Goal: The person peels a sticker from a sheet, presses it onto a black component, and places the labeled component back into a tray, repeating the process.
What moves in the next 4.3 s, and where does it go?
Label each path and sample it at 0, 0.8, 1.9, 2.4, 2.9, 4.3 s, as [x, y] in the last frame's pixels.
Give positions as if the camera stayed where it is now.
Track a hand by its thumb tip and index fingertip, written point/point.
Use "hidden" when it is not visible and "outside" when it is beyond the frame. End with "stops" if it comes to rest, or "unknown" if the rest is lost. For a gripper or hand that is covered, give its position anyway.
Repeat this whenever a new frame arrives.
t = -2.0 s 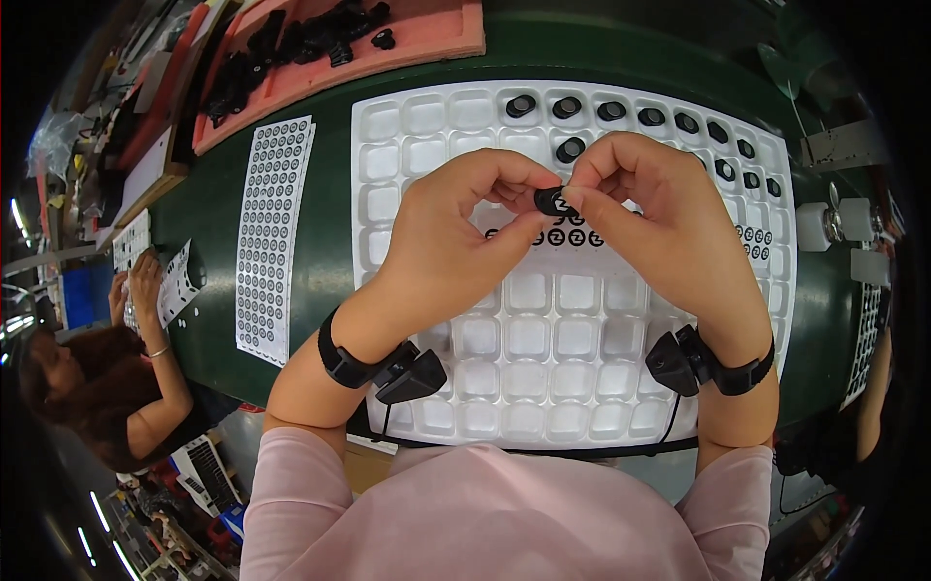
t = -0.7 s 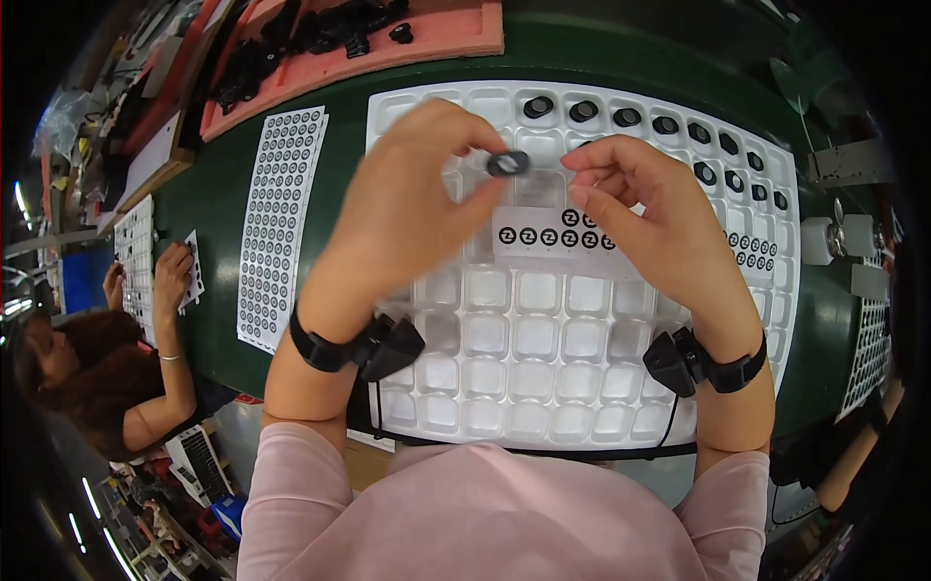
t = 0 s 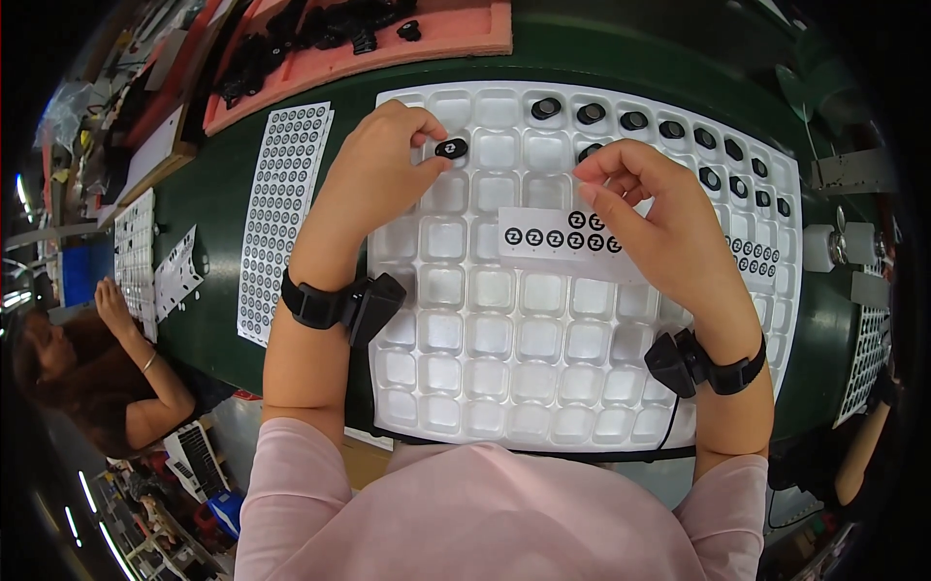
narrow sticker sheet strip: [637, 247] [637, 249] [621, 257] [620, 255] [619, 254] [627, 252]
round black logo sticker: [576, 221] [576, 221] [561, 229] [559, 227] [557, 226] [572, 190]
left hand: [439, 163]/[435, 140] [551, 230]/[554, 207] [538, 228]/[530, 232] [533, 224]/[530, 226] unknown
right hand: [588, 195]/[583, 180] [595, 225]/[593, 205] [580, 236]/[588, 225] [577, 234]/[584, 219] [578, 232]/[583, 219] [587, 203]/[594, 194]

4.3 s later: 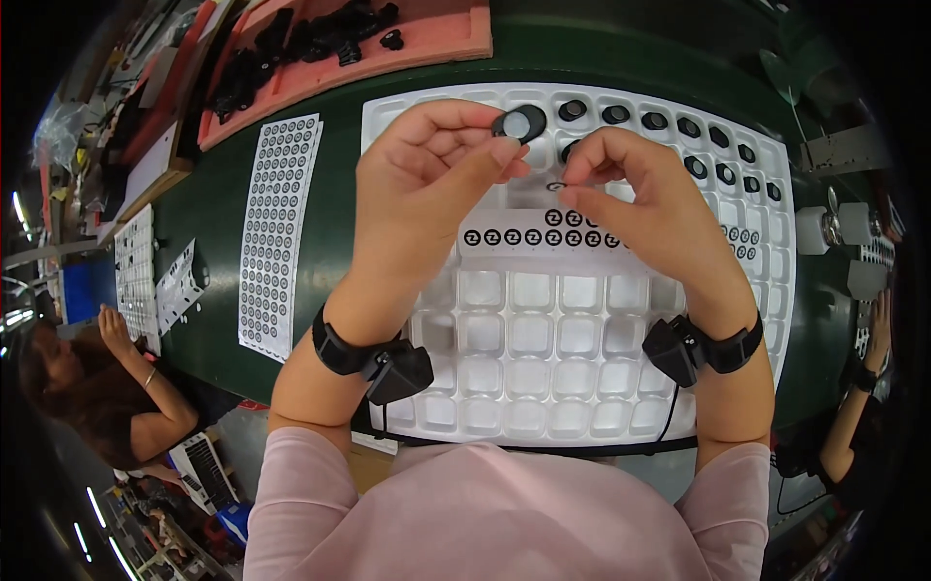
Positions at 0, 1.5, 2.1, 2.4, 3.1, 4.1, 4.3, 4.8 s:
black oval component: [519, 123] [563, 197] [564, 198] [563, 199] [561, 191] [437, 148] stops
round black logo sticker: [557, 186] [568, 199] [570, 200] [568, 200] [565, 192] hidden hidden hidden
left hand: [501, 149]/[496, 113] [547, 213]/[547, 180] [547, 213]/[548, 184] [546, 213]/[546, 183] [540, 199]/[543, 170] [530, 223]/[530, 207] [530, 231]/[535, 219] [536, 231]/[531, 228]
right hand: [572, 198]/[579, 189] [586, 202]/[589, 199] [587, 201]/[590, 198] [584, 202]/[589, 195] [579, 197]/[569, 171] [580, 223]/[584, 208] [576, 233]/[579, 214] [570, 234]/[573, 218]

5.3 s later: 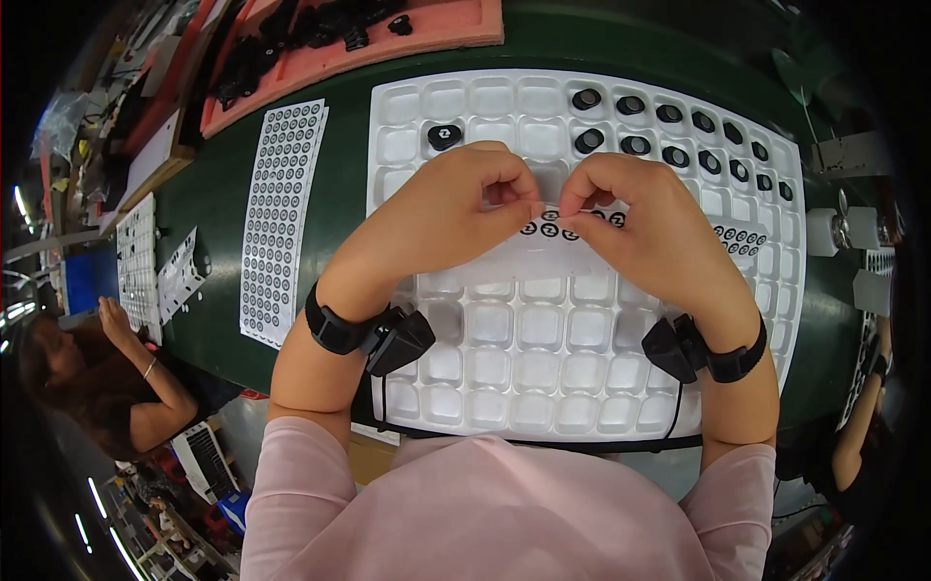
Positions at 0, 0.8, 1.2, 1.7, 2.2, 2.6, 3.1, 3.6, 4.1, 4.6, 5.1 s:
black oval component: [586, 99] [586, 99] [590, 99] [575, 54] [570, 162] [583, 177] [526, 171] [587, 200] [594, 206] stops
narrow sticker sheet strip: [608, 241] [610, 231] [617, 222] stops
round black logo sticker: [551, 215] [545, 222] hidden hidden hidden hidden [550, 92] [592, 199] [596, 208] stops
left hand: [535, 216]/[528, 210] [518, 196]/[515, 189] [573, 107]/[553, 93] [538, 70]/[533, 40] [487, 180]/[479, 131] [500, 203]/[491, 151] [494, 199]/[480, 144] [562, 229]/[568, 171] [565, 231]/[572, 179] [563, 231]/[577, 186] unknown
right hand: [578, 223]/[581, 211] [566, 219]/[576, 208] [563, 222]/[571, 214] [543, 210]/[550, 207] [548, 179]/[578, 117] [540, 184]/[577, 125] [579, 158]/[595, 112] [620, 196]/[623, 192] [616, 209]/[622, 207] stops

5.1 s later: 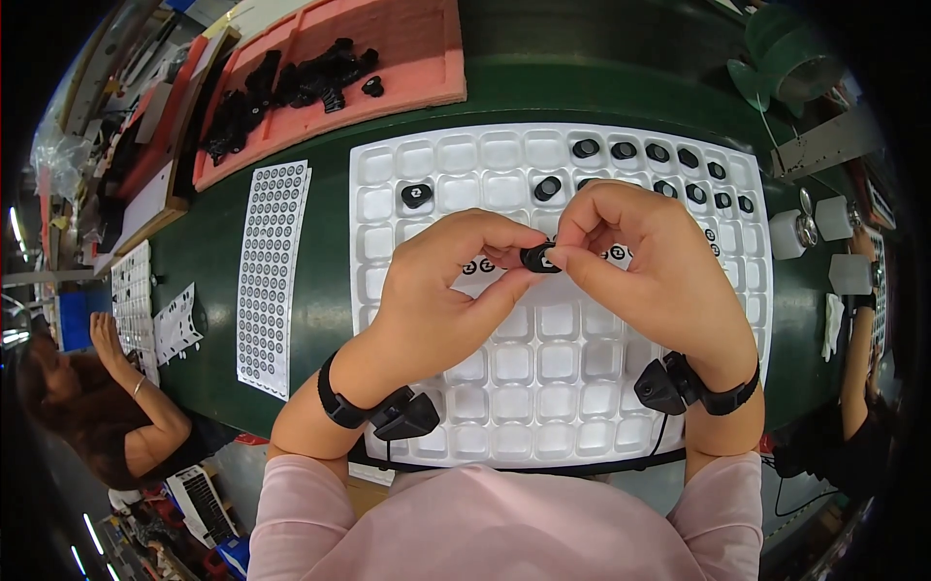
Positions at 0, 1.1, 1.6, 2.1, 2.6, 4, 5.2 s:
black oval component: [543, 259] [413, 175] [415, 183] [417, 192] stops
black oval component: [547, 187] [547, 187] [547, 187] [547, 187] [547, 187] [538, 198] [543, 242]
narrow sticker sheet strip: [582, 264] [582, 264] [582, 264] [579, 270] [578, 267] [565, 274] [565, 274]
round black logo sticker: [548, 259] [414, 174] hidden hidden hidden hidden hidden
round black logo sticker: hidden [524, 242] [524, 242] [524, 256] [524, 267] [534, 156] [558, 210]
right hand: [565, 259]/[573, 254] [562, 211]/[549, 199] [561, 232]/[555, 210] [545, 264]/[544, 237] [543, 275]/[549, 252] [552, 214]/[549, 163] [580, 208]/[579, 191]

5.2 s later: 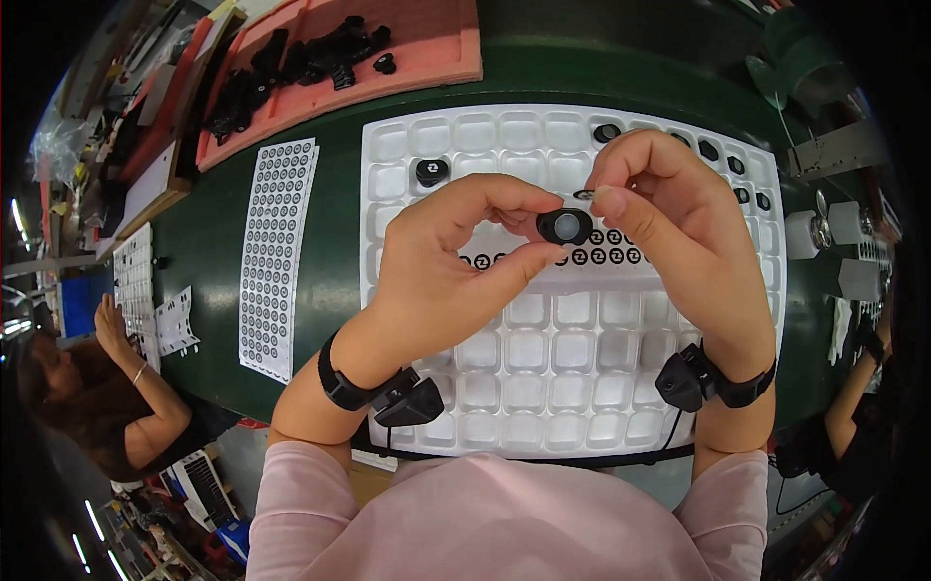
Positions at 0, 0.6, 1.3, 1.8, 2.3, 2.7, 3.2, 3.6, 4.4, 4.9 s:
black oval component: [564, 227] [564, 237] [563, 240] [561, 239] [559, 234] [481, 160] [450, 163] [431, 165] stops
round black logo sticker: [585, 193] [571, 238] [570, 243] [568, 242] [518, 191] [484, 159] hidden hidden hidden hidden
right hand: [606, 193]/[604, 175] [592, 243]/[594, 240] [591, 244]/[594, 236] [586, 243]/[590, 234] [563, 239]/[563, 238] [585, 206]/[568, 180] [599, 204]/[595, 182] [573, 244]/[571, 219] [574, 261]/[577, 241] [609, 202]/[607, 179]

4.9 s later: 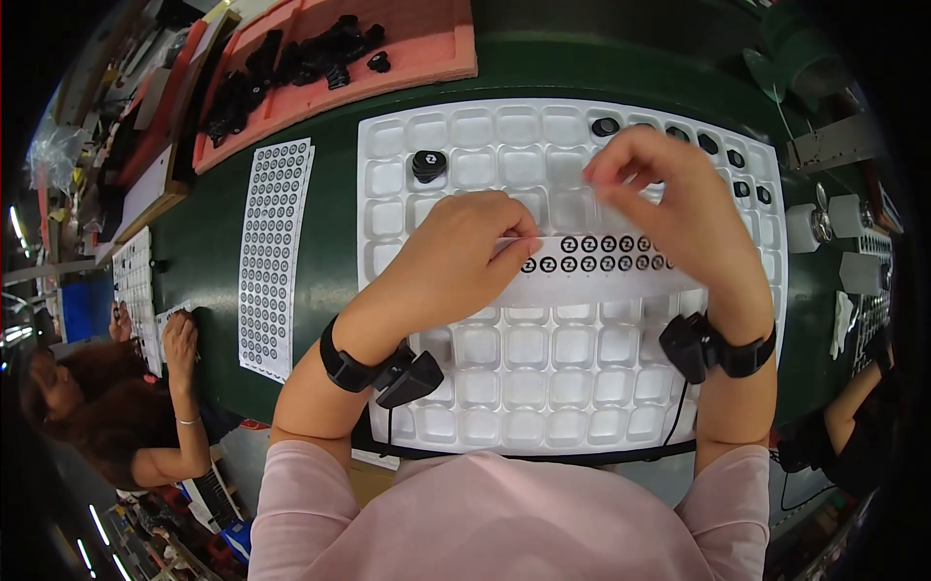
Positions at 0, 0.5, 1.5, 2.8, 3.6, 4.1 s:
black oval component: [607, 165] [609, 167] [531, 235] [532, 237] [527, 227] [531, 226]
round black logo sticker: hidden hidden [555, 196] [584, 195] [603, 169] [607, 184]
left hand: [531, 251]/[526, 244] [530, 241]/[525, 228] [551, 246]/[540, 235] [543, 267]/[541, 220] [537, 239]/[553, 197] [536, 236]/[566, 214]
right hand: [609, 196]/[606, 174] [625, 174]/[614, 140] [569, 259]/[571, 205] [578, 248]/[604, 187] [575, 258]/[619, 169] [577, 245]/[616, 198]

